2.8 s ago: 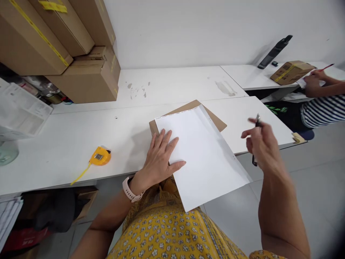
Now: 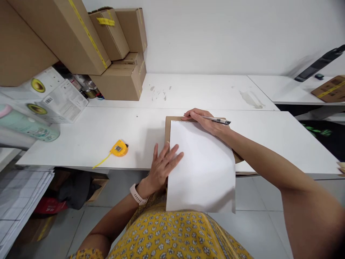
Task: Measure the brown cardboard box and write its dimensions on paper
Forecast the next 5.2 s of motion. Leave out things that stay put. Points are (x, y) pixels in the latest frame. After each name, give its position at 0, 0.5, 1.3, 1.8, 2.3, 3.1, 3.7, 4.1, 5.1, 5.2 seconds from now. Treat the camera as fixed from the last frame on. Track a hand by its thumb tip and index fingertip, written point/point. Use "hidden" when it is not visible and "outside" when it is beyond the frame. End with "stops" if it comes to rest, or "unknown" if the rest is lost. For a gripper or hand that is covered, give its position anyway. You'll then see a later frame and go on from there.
black and white pen: (213, 119) (212, 112) (196, 110) (193, 111) (192, 111) stops
left hand: (175, 165)/(181, 153) (181, 158)/(197, 150) (177, 165)/(181, 136) stops
right hand: (190, 112)/(185, 117) (188, 104)/(185, 109) (175, 115)/(181, 118) (174, 118)/(179, 119) (174, 119)/(179, 119) (175, 119)/(180, 119) stops

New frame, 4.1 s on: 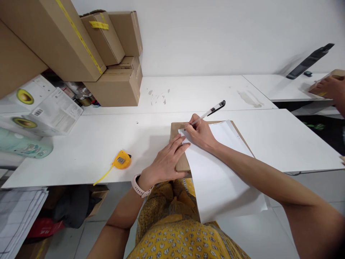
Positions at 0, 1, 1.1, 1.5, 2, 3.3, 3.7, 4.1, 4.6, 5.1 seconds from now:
white paper sheets: (222, 170) (222, 170) (222, 170) (222, 170) (222, 170) (223, 171) (228, 176) (253, 147) (252, 155) (259, 156)
black and white pen: (205, 115) (205, 115) (206, 115) (206, 115) (207, 114) (259, 150) (287, 184) (303, 164) (281, 167) (257, 163)
yellow tape measure: (122, 160) (122, 160) (122, 160) (122, 160) (122, 160) (122, 160) (122, 160) (125, 159) (126, 159) (161, 188)
left hand: (189, 174)/(192, 146) (189, 174)/(192, 146) (190, 174)/(191, 146) (190, 174)/(191, 146) (190, 173)/(191, 146) (191, 175)/(191, 146) (187, 178)/(181, 142) (135, 161)/(125, 150) (135, 158)/(125, 150) (167, 190)/(163, 169)
right hand: (186, 126)/(192, 126) (187, 126)/(192, 126) (187, 126)/(192, 126) (188, 126)/(193, 126) (188, 125)/(193, 126) (246, 142)/(253, 144) (264, 169)/(280, 173) (287, 151)/(308, 157) (275, 162)/(280, 164) (284, 154)/(275, 145)

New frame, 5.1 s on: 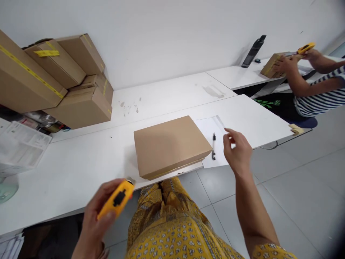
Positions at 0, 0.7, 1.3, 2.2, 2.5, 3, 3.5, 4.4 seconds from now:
yellow tape measure: (117, 199) (132, 218) (106, 170) (113, 151) (114, 150) (114, 149) (114, 150) (184, 198)
left hand: (116, 200)/(121, 181) (133, 230)/(141, 192) (108, 162)/(114, 155) (116, 143)/(126, 137) (115, 142)/(126, 136) (116, 141)/(127, 133) (118, 142)/(128, 133) (186, 194)/(186, 182)
right hand: (227, 139)/(222, 132) (216, 171)/(217, 178) (196, 127)/(203, 134) (190, 129)/(194, 136) (190, 126)/(186, 119) (189, 127)/(185, 121) (187, 129)/(196, 137) (161, 119)/(169, 123)

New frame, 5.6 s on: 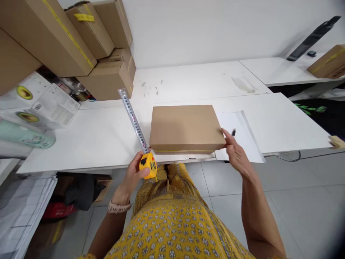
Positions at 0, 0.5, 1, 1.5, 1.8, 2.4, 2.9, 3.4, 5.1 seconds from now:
brown cardboard box: (186, 129) (188, 126) (183, 122) (182, 120) (182, 121) (181, 131) (194, 125) stops
yellow tape measure: (148, 165) (144, 155) (181, 179) (182, 180) (184, 180) (168, 180) (175, 187) (159, 180) (127, 145)
left hand: (149, 168)/(149, 150) (148, 162)/(149, 136) (190, 187)/(191, 165) (191, 187)/(191, 165) (193, 187)/(192, 166) (176, 194)/(177, 165) (178, 203)/(183, 177) (164, 188)/(150, 152) (135, 141)/(125, 129)
right hand: (226, 144)/(221, 130) (217, 106)/(214, 107) (206, 100)/(198, 95) (200, 104)/(187, 97) (200, 103)/(187, 97) (187, 141)/(186, 128) (249, 128)/(235, 117) (237, 145)/(231, 142) unknown

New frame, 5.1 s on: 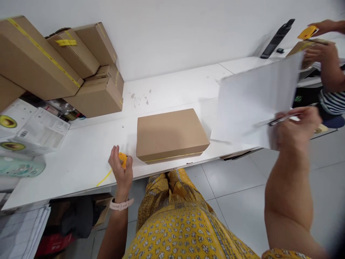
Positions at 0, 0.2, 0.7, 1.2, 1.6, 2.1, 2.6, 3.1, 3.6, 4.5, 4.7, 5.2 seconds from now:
white paper sheets: hidden (263, 99) (197, 157) (188, 143) (184, 146) (184, 148) (183, 146) (181, 145) (181, 146) (182, 145) stops
black and white pen: hidden (283, 123) (225, 146) (223, 118) (171, 112) (167, 111) (166, 106) (164, 108) (164, 106) (164, 106) (164, 106) (166, 103)
left hand: (129, 156)/(118, 145) (144, 156)/(136, 139) (173, 157)/(168, 132) (192, 158)/(190, 133) (190, 156)/(180, 136) (181, 151)/(172, 136) stops

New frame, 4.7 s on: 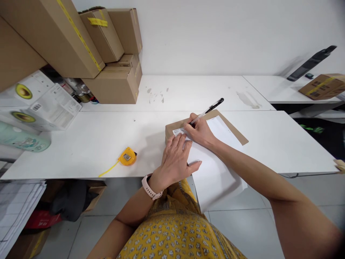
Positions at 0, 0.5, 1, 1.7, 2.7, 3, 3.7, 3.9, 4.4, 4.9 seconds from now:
white paper sheets: (211, 160) (213, 163) (212, 161) (211, 160) (210, 160) (210, 160) (215, 163) (217, 164) (259, 150) (250, 155)
black and white pen: (205, 113) (207, 110) (206, 111) (206, 111) (207, 110) (206, 110) (252, 165) (267, 182) (295, 170) (243, 153)
left hand: (200, 161)/(192, 144) (200, 161)/(192, 143) (200, 161)/(191, 143) (200, 161)/(191, 143) (200, 160)/(192, 143) (200, 161)/(192, 143) (198, 160)/(193, 144) (199, 163)/(193, 141) (192, 176)/(187, 152) (177, 161)/(180, 148)

